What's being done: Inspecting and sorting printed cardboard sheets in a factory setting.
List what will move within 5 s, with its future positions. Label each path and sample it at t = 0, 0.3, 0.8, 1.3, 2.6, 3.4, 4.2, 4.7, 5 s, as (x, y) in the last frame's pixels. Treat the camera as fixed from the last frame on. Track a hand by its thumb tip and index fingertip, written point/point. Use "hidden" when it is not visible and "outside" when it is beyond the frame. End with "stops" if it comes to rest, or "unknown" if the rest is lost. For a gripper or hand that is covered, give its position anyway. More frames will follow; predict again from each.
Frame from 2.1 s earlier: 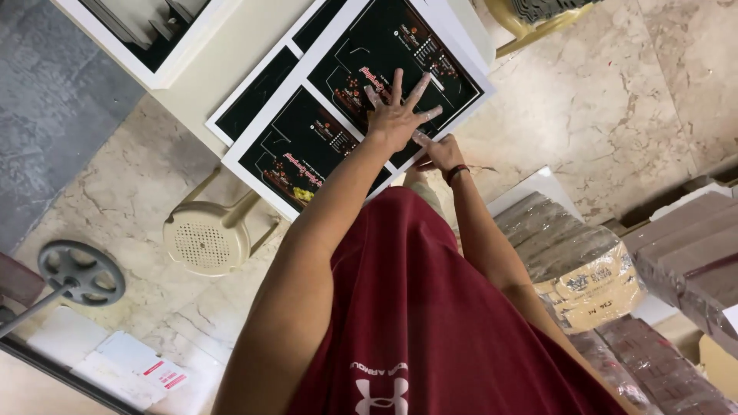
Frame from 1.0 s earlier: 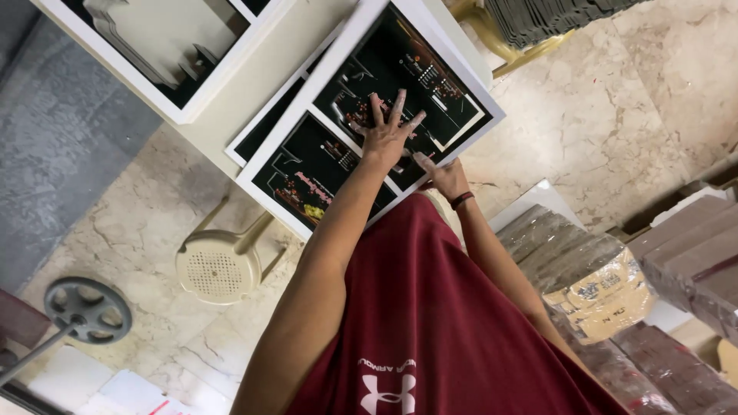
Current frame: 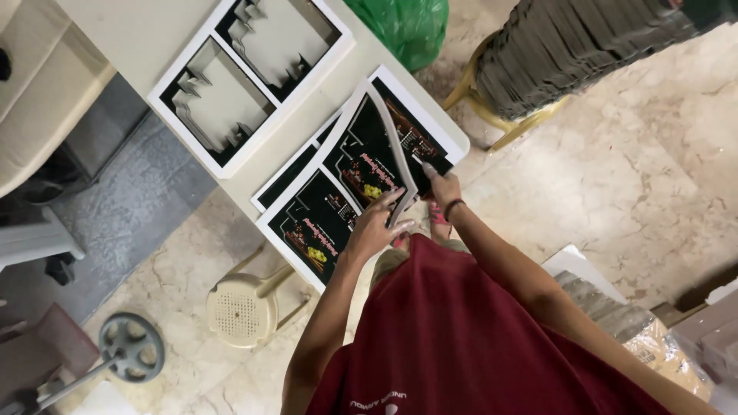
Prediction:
white-bordered die-cut sheet bundle: (343, 190) (329, 199) (348, 199) (350, 196) (358, 195) (364, 188) stops
bunch of dark printed box blanks: (386, 156) (416, 166) outside outside hidden hidden hidden hidden outside
bunch of dark printed box blanks: (314, 228) (303, 235) (313, 227) (319, 231) (327, 222) (334, 213) (337, 214) (338, 218) (334, 219)
left hand: (416, 220)/(405, 207) (406, 223)/(399, 197) (438, 202)/(427, 194) (425, 202)/(420, 201) (373, 219)/(327, 204) (342, 246)/(358, 204) (322, 256)/(304, 238) (339, 260)/(315, 273) (333, 257)/(313, 268)
right hand: (429, 158)/(428, 170) (455, 157)/(459, 160) outside outside (380, 219)/(383, 229) (360, 246)/(366, 260) (363, 264)/(378, 259) (447, 137)/(459, 119) (448, 134)/(455, 125)

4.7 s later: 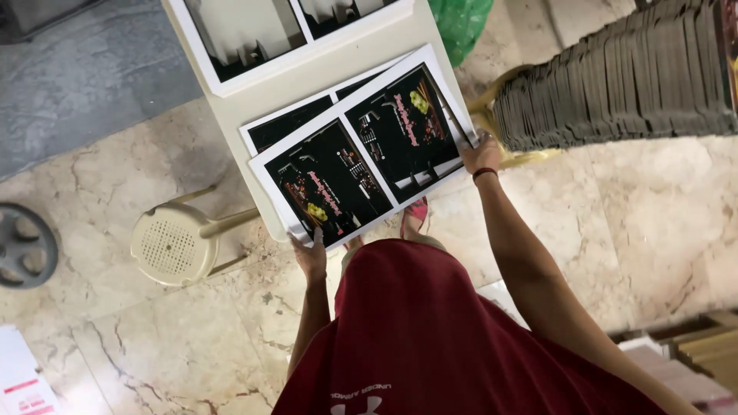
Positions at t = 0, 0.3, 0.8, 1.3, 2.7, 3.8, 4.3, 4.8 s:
white-bordered die-cut sheet bundle: (369, 158) (369, 161) (358, 152) outside (299, 1) stops
bunch of dark printed box blanks: (329, 184) (325, 184) (318, 181) (313, 154) (326, 175) outside outside hidden
two-panel printed cardboard sheet bundle: (334, 97) (334, 97) (334, 97) (334, 97) (334, 97) (334, 97) (334, 97) (348, 146)
left hand: (319, 227)/(287, 232) (311, 222)/(285, 226) (281, 216)/(260, 218) (196, 44)/(170, 47) (328, 204)/(290, 204) outside (356, 199)/(336, 187) (281, 216)/(280, 211)
right hand: (461, 144)/(477, 131) (467, 141)/(474, 136) (466, 123)/(475, 115) outside (370, 194)/(373, 171) outside (593, 117)/(591, 112) (460, 156)/(470, 158)

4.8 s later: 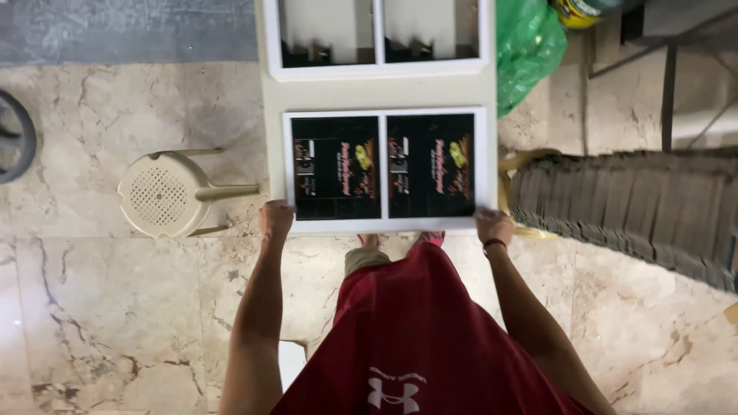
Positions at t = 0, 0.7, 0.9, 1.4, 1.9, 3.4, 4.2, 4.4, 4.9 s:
two-panel printed cardboard sheet bundle: (383, 168) (384, 160) (385, 161) (386, 164) (387, 165) (392, 164) (380, 185) (375, 181) (378, 179)
left hand: (289, 207)/(290, 201) (291, 185)/(284, 181) (295, 186)/(286, 181) (297, 182)/(293, 181) (312, 192)/(306, 188) (300, 219)/(298, 216) (318, 216)/(290, 198) (417, 203)/(386, 170) (446, 201)/(423, 156)
right hand: (476, 211)/(484, 216) (471, 211)/(486, 210) (471, 209)/(487, 210) (471, 208)/(483, 212) (476, 207)/(486, 209) (505, 225)/(471, 237) (466, 220)/(469, 224) (459, 220)/(462, 226) (447, 205)/(461, 216)

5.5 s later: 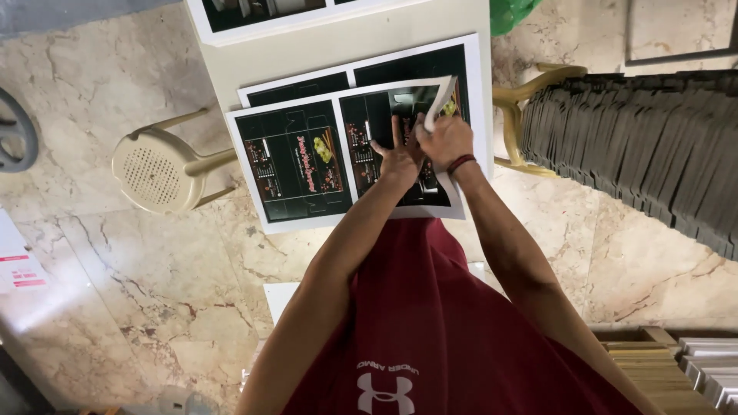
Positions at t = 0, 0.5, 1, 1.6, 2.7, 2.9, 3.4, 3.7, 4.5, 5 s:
two-panel printed cardboard sheet bundle: (345, 156) (350, 152) (354, 171) (355, 174) (355, 180) (356, 178) (358, 173) (355, 174) (358, 176) (351, 176)
left hand: (412, 164)/(431, 135) (415, 177)/(430, 139) (389, 121)/(390, 97) (370, 194)/(411, 162) (421, 202)/(441, 163) (424, 205)/(446, 154) (412, 191)/(448, 158) (416, 187)/(447, 157) (315, 143)/(300, 113) (288, 179)/(285, 135)
right hand: (422, 128)/(444, 131) (410, 104)/(416, 124) (440, 197)/(454, 200) (374, 217)/(368, 211) (413, 211)/(408, 228) (414, 208)/(406, 219) (423, 202)/(413, 209) (423, 200)/(414, 214) (354, 232)/(360, 228) (298, 240)/(306, 241)

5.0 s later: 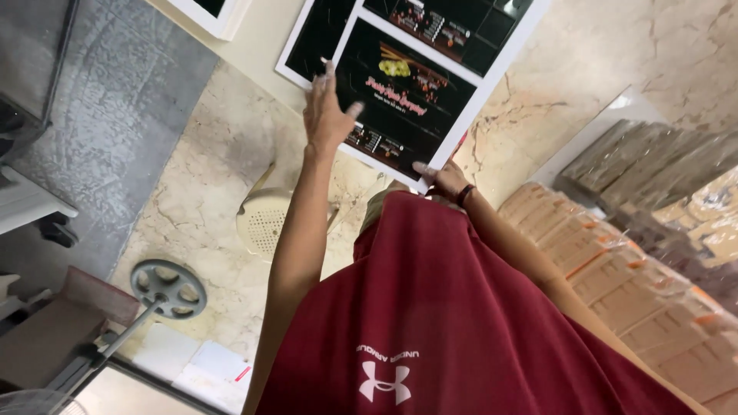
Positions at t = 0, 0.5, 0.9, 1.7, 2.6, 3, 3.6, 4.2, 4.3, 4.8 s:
two-panel printed cardboard sheet bundle: (417, 46) (426, 41) (424, 48) (425, 48) (417, 48) (421, 47) (435, 73) (480, 96) (465, 72) (404, 71)
left hand: (362, 106)/(328, 60) (412, 152)/(401, 86) (416, 149)/(420, 86) (441, 114)/(414, 57) (421, 129)/(443, 95) (414, 121)/(438, 100) outside (359, 111)/(358, 98) (363, 136)/(363, 121) (399, 146)/(418, 158)
right hand: (416, 163)/(424, 163) (424, 160)/(411, 166) (427, 141)/(424, 148) (444, 124)/(446, 135) (431, 121)/(450, 129) (431, 105)/(448, 88) (487, 77)/(488, 76) (590, 27)/outside outside (531, 62)/(548, 67)

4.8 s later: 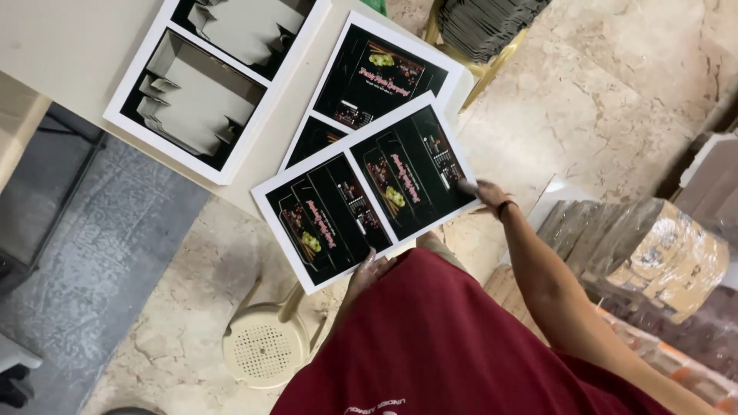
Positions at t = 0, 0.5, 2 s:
two-panel printed cardboard sheet bundle: (370, 194) (372, 189) (359, 175)
left hand: (376, 251)/(393, 259) (404, 167)/(400, 156) (424, 132)/(383, 127)
right hand: (461, 179)/(476, 180) (465, 166)/(467, 176) (447, 163)/(458, 162)

